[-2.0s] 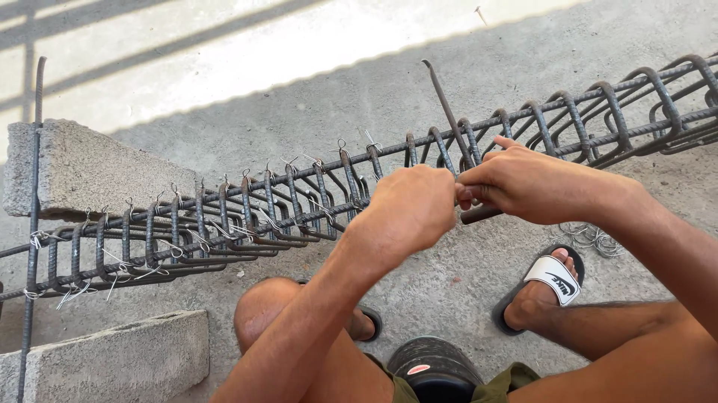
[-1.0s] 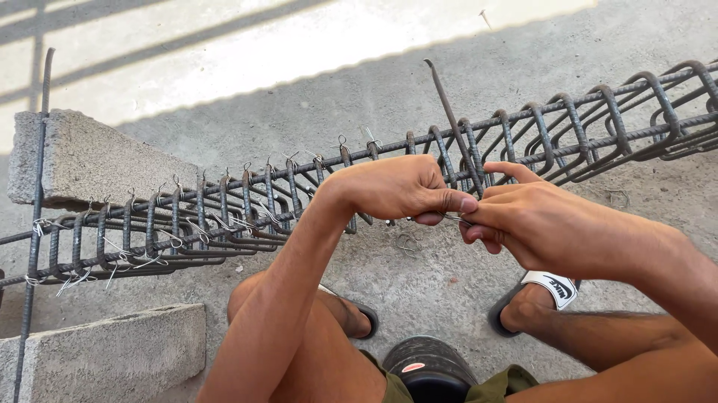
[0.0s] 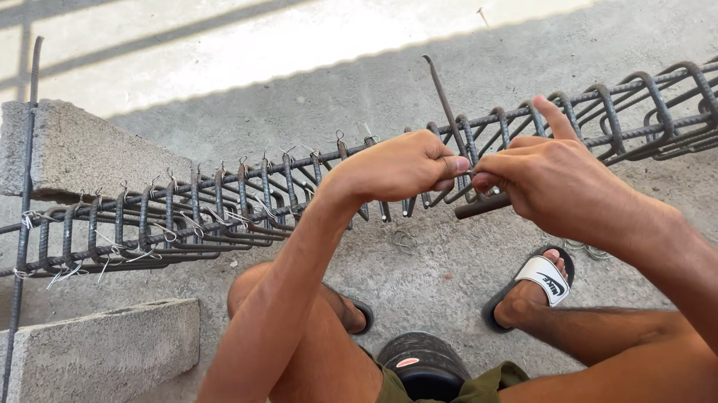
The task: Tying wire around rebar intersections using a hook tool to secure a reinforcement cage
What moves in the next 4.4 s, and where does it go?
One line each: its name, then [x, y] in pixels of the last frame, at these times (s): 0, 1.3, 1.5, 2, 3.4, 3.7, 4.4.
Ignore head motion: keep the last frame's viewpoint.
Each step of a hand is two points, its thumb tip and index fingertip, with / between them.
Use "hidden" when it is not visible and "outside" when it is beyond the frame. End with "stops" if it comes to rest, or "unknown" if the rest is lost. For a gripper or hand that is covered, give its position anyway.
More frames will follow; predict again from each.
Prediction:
folded silver tie wire: [470, 172] [475, 184] [478, 197] [469, 192] [462, 181] [462, 189] [452, 181]
left hand: [469, 163]/[425, 197] [463, 173]/[434, 206] [468, 201]/[440, 230] [456, 194]/[434, 231] [447, 181]/[434, 188] [448, 189]/[429, 205] [436, 175]/[428, 208]
right hand: [510, 184]/[491, 189] [520, 146]/[497, 162] [513, 155]/[499, 174] [504, 184]/[488, 179] [497, 196]/[485, 185] [496, 200]/[484, 194] [485, 198]/[476, 190]

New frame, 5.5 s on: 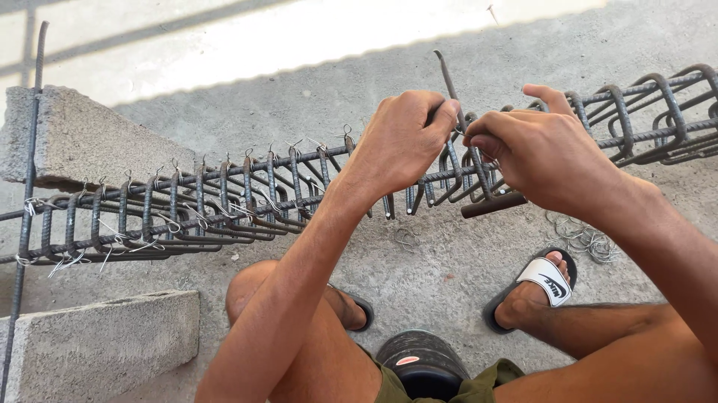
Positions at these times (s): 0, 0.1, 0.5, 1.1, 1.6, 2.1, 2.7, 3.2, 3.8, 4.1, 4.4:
folded silver tie wire: [461, 131] [464, 130] [467, 119] [447, 92] [457, 98] [458, 161] [439, 154] [439, 145] stops
left hand: [452, 108]/[441, 148] [459, 101]/[444, 141] [484, 85]/[459, 121] [415, 36]/[421, 74] [416, 59]/[421, 96] [402, 99]/[392, 112] [406, 130]/[400, 135] [407, 126]/[405, 131] [419, 110]/[416, 110] [424, 141]/[408, 124] [442, 146]/[410, 120]
right hand: [484, 146]/[476, 142] [483, 143]/[479, 148] [473, 150]/[473, 162] [491, 132]/[489, 123] [514, 111]/[507, 104] [505, 167]/[516, 170] [456, 160]/[464, 162] [457, 153]/[461, 149] [467, 139]/[459, 131] [458, 141]/[462, 136] [447, 142]/[448, 137]

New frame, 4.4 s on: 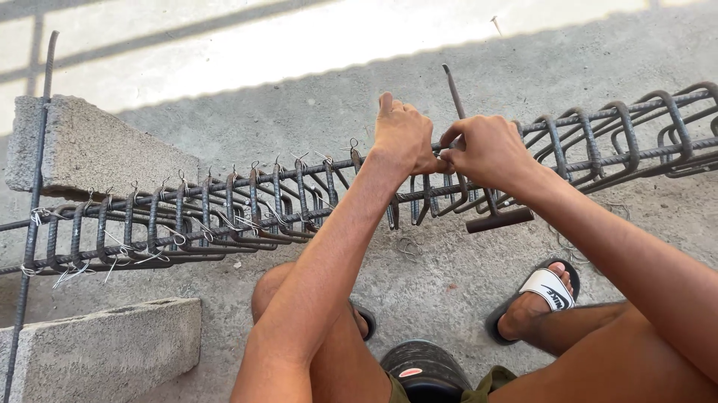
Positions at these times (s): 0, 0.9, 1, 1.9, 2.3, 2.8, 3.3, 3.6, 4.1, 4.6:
T-handled metal hook tool: [470, 143] [470, 143] [470, 143] [477, 140] [486, 155] [481, 157] [452, 175] [445, 177] [453, 174] [443, 173]
folded silver tie wire: [438, 154] [442, 132] [440, 126] hidden hidden hidden hidden hidden hidden hidden
left hand: [440, 158]/[408, 131] [441, 140]/[409, 134] [438, 137]/[410, 133] [435, 132]/[414, 132] [437, 134]/[414, 133] [436, 127]/[413, 128] [425, 135]/[420, 135] [422, 138]/[414, 133] [417, 133]/[410, 134] [420, 130]/[415, 134]
right hand: [445, 154]/[446, 148] [500, 150]/[506, 139] [500, 158]/[506, 146] [483, 187]/[487, 144] [496, 189]/[490, 158] [500, 203]/[490, 174] [473, 214]/[465, 187] [465, 215]/[457, 189] [453, 222]/[459, 191] [429, 226]/[445, 197]

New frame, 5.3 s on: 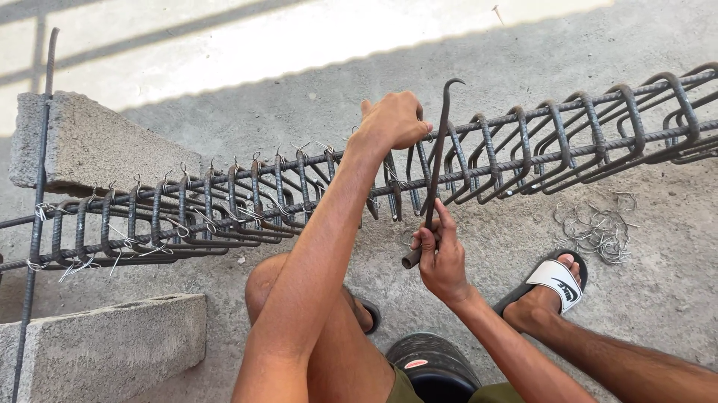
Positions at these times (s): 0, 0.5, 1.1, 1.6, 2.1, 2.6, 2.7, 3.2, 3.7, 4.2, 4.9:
T-handled metal hook tool: [436, 168] [466, 157] [495, 204] [467, 203] [455, 209] [463, 206] [461, 207] [472, 207] [476, 207] [478, 208] [486, 209]
left hand: [425, 126]/[420, 132] [415, 127]/[416, 130] [429, 126]/[425, 128] [432, 122]/[432, 123] [429, 124]/[432, 121] [425, 118]/[431, 118] [427, 117]/[430, 117] [415, 122]/[422, 121] [415, 120]/[412, 119] [422, 124]/[429, 119] [425, 121]/[422, 124]
right hand: [428, 229]/[441, 200] [465, 212]/[477, 176] [526, 299]/[548, 221] [503, 262]/[486, 212] [488, 260]/[476, 220] [458, 298]/[489, 228] [463, 303]/[487, 229] [487, 297]/[495, 226] [493, 301]/[500, 222] [492, 302]/[502, 226] [505, 309]/[505, 235]

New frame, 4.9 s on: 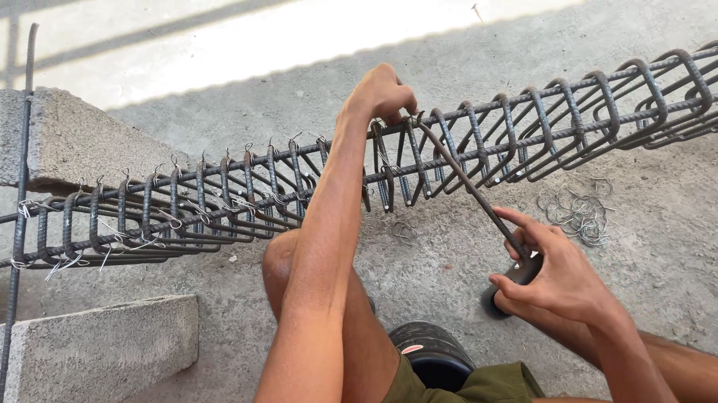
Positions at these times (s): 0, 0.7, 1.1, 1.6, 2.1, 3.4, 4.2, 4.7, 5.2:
T-handled metal hook tool: [473, 191] [459, 196] [463, 203] [500, 183] [503, 182] [412, 169] [451, 155] [454, 140] [405, 167]
left hand: [411, 110]/[409, 113] [404, 110]/[407, 110] [397, 114]/[400, 121] [432, 135]/[405, 120] [413, 117]/[408, 114] [381, 69]/[365, 83] [368, 46]/[356, 69] [418, 280]/[413, 274] [412, 247]/[410, 253]
right hand: [496, 286]/[493, 216] [524, 270]/[483, 231] [515, 274]/[488, 229] [537, 255]/[528, 200] [539, 259]/[531, 191] [421, 235]/[426, 190] [453, 217]/[459, 176] [450, 212]/[463, 166] [405, 244]/[414, 198]

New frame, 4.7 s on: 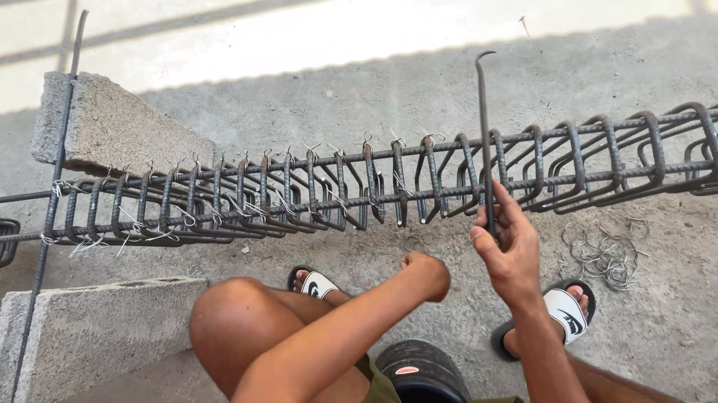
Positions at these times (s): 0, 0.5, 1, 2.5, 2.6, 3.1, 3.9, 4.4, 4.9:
T-handled metal hook tool: [486, 153] [430, 175] [430, 171] [466, 162] [470, 160] [479, 153] [474, 153] [464, 165] [490, 163]
curled silver tie wire: [411, 242] [412, 229] [412, 220] [416, 223] [418, 225] hidden hidden hidden hidden
left hand: [430, 286]/[426, 279] [428, 250]/[426, 256] [410, 252]/[405, 242] [420, 248]/[413, 247] [422, 250]/[418, 250] [416, 273]/[417, 270] [384, 377]/[378, 380] [443, 331]/[439, 332] [421, 261]/[424, 257]
right hand: [472, 228]/[492, 181] [422, 255]/[436, 208] [427, 253]/[439, 210] [445, 248]/[466, 207] [446, 248]/[469, 207] [456, 225]/[491, 189] [444, 230]/[486, 190] [444, 240]/[480, 199] [462, 233]/[496, 197]

